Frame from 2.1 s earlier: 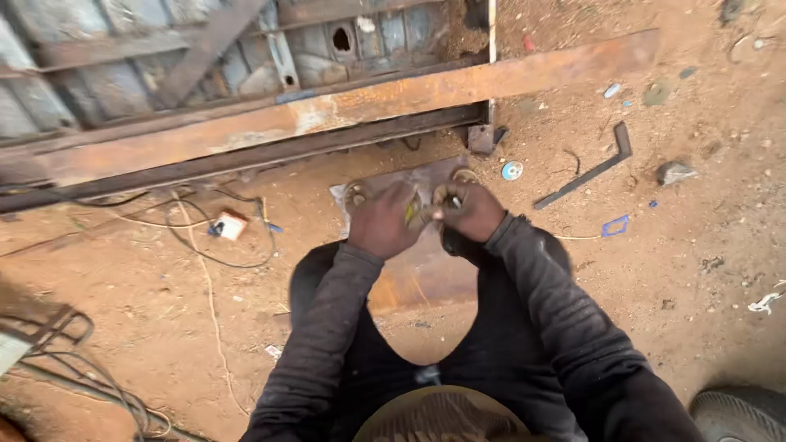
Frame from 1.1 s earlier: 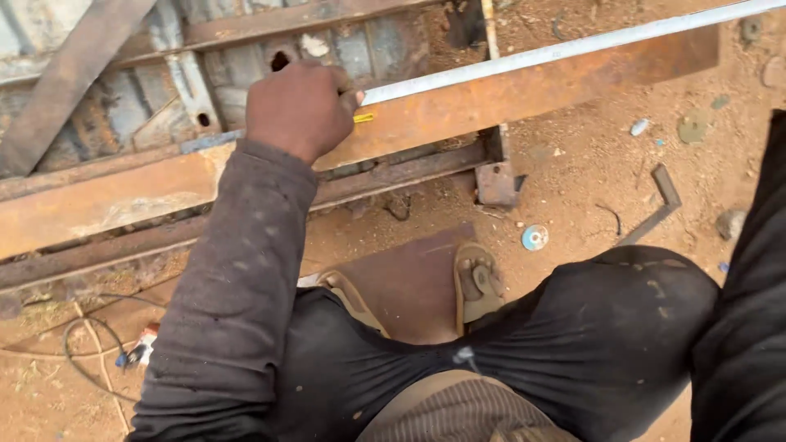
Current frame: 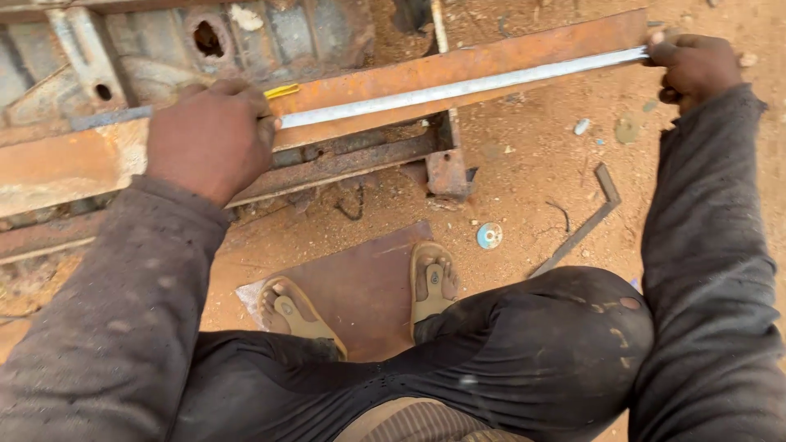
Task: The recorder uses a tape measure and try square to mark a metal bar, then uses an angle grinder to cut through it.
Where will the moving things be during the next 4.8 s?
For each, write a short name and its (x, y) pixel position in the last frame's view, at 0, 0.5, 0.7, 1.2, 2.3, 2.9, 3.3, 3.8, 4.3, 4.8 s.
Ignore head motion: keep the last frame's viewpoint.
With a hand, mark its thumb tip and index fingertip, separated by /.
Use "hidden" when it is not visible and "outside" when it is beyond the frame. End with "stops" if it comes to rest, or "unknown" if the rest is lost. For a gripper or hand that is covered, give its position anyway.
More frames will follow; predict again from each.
yellow tape measure: (268, 117) (290, 136) (291, 133) (296, 135) (285, 124) (293, 132) (297, 133) (288, 127) (259, 148) (253, 152)
white chalk stick: hidden hidden (442, 108) hidden hidden hidden hidden (364, 137) (344, 135) (344, 133)
left hand: (269, 126)/(254, 110) (267, 143)/(257, 133) (271, 146)/(253, 135) (263, 140)/(259, 139) (285, 134)/(265, 103) (294, 138)/(278, 126) (286, 141)/(277, 133) (287, 143)/(291, 130) (293, 147)/(291, 131) (297, 144)/(294, 131)

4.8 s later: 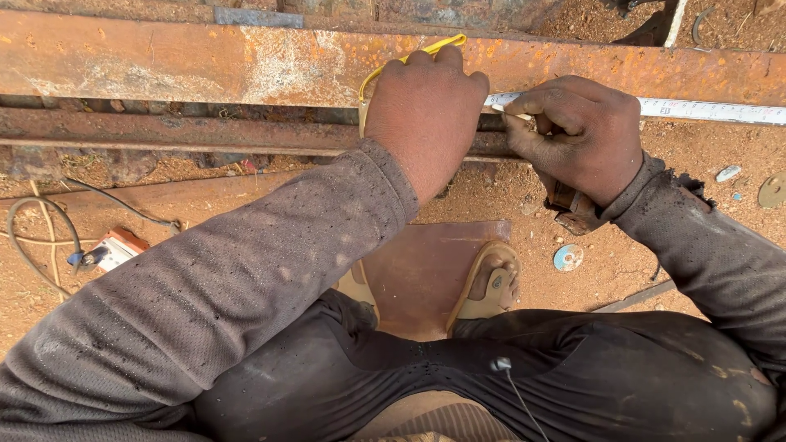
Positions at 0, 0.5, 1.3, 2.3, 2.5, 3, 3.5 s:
yellow tape measure: (405, 104) (405, 106) (407, 103) (412, 97) (410, 99) (416, 98) (430, 231)
white chalk stick: (513, 113) (520, 111) (530, 101) (508, 120) (515, 109) (555, 93) (694, 29)
left hand: (455, 110)/(457, 94) (459, 110)/(459, 93) (459, 107)/(461, 89) (471, 108)/(472, 88) (475, 105)/(471, 87) (459, 107)/(465, 91) (403, 248)/(406, 232)
right hand: (508, 128)/(517, 111) (514, 128)/(518, 113) (529, 110)/(539, 104) (502, 127)/(504, 112) (503, 119)/(507, 103) (558, 114)/(558, 110) (715, 68)/(711, 59)

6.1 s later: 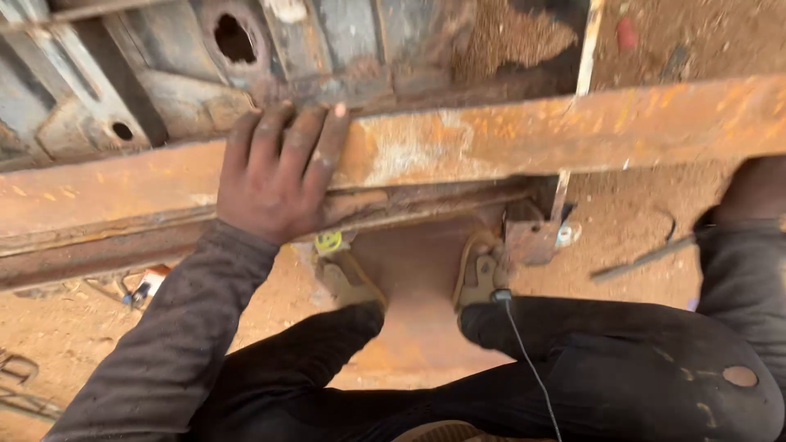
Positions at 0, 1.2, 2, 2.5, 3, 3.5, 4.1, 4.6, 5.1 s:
long rusty flat metal bar: (491, 140) (416, 190) (475, 153) (471, 152) (476, 153) (438, 150) (474, 138) stops
steel try square: (657, 253) (657, 253) (696, 269) (767, 299) (577, 158) (578, 144) (578, 145) (566, 143) (566, 145)
left hand: (341, 169)/(331, 107) (348, 218)/(298, 152) (351, 201)/(313, 145) (349, 205)/(311, 146) (406, 213)/(337, 130) (558, 145)/(581, 41) (584, 156)/(601, 38) (572, 147)/(595, 28) (574, 151)/(584, 32)
right hand: (778, 148)/(755, 173) (573, 337)/(589, 320) (597, 294)/(627, 301) (635, 338)/(658, 339) (542, 303)/(561, 285) (521, 303)/(548, 267) (525, 304)/(537, 271) (566, 245)/(541, 241) (571, 244)/(547, 239)

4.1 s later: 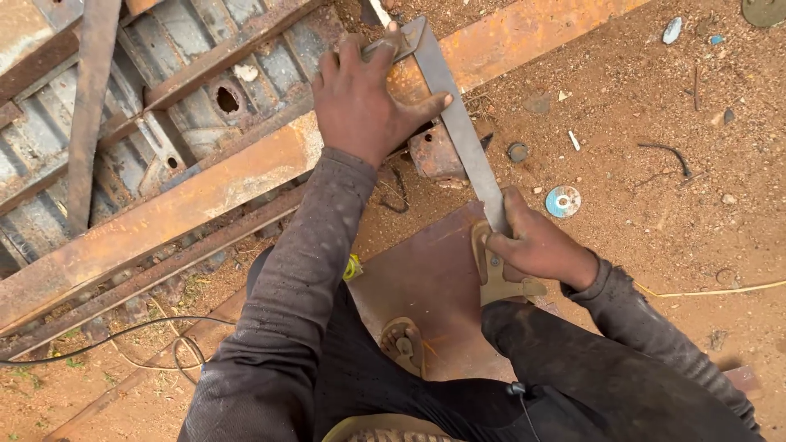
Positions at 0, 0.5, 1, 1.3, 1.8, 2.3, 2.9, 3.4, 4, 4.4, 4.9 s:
long rusty flat metal bar: (344, 128) (344, 128) (344, 128) (344, 128) (344, 128) (354, 117) (361, 110) (364, 105) stops
steel try square: (447, 96) (448, 99) (448, 100) (450, 104) (461, 93) (468, 88) (462, 91) (473, 85) stops
left hand: (443, 100)/(389, 31) (438, 99)/(388, 28) (436, 100)/(383, 33) (440, 101)/(387, 30) (376, 87)/(327, 55) (377, 78)/(325, 40) (398, 70)/(380, 34) (414, 73)/(400, 20) (448, 99)/(409, 20) (446, 100)/(406, 21) (443, 104)/(407, 21)
right hand: (484, 236)/(497, 209) (481, 171)/(475, 179) (482, 168)/(477, 175) (481, 170)/(477, 178) (494, 170)/(487, 173) (502, 162)/(492, 165) (493, 167)/(488, 170) (506, 161)/(499, 171) stops

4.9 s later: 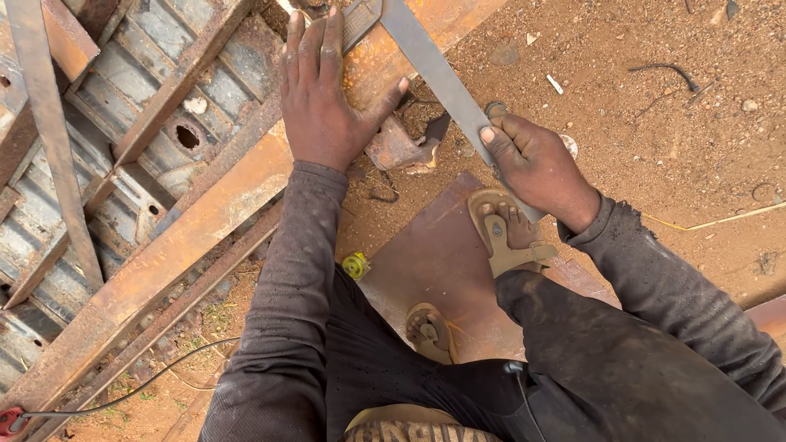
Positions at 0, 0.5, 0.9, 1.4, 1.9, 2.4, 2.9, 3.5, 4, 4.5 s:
steel try square: (425, 59) (355, 108) (397, 61) (404, 64) (409, 64) (410, 72) (420, 68) stops
left hand: (401, 89)/(335, 14) (401, 100)/(330, 56) (395, 89)/(333, 15) (369, 7)/outside (367, 32)/outside (351, 54)/(325, 14) (395, 4)/outside (383, 11)/(365, 28) (382, 9)/(362, 36) (386, 13)/(360, 36)
right hand: (487, 135)/(483, 140) (471, 191)/(451, 146) (457, 168)/(445, 122) (453, 175)/(450, 145) (455, 176)/(456, 149) (461, 178)/(456, 148) (456, 178)/(457, 148) (454, 185)/(457, 135) (454, 180)/(463, 141) (458, 186)/(473, 140)

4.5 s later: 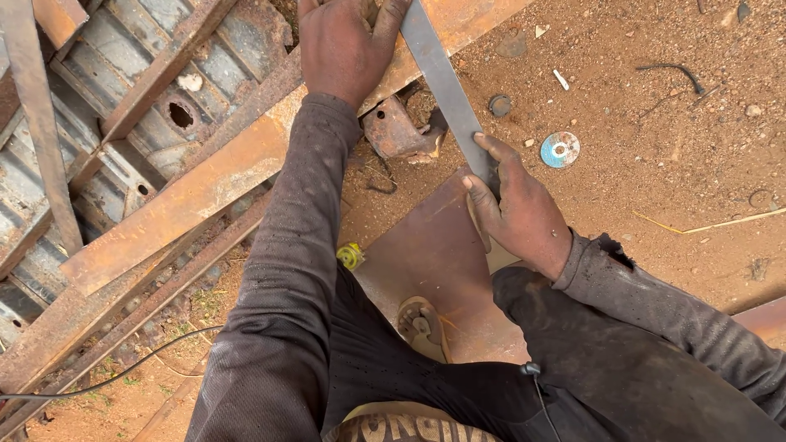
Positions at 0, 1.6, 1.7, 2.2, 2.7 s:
left hand: outside/(373, 22) (400, 2)/(378, 3) stops

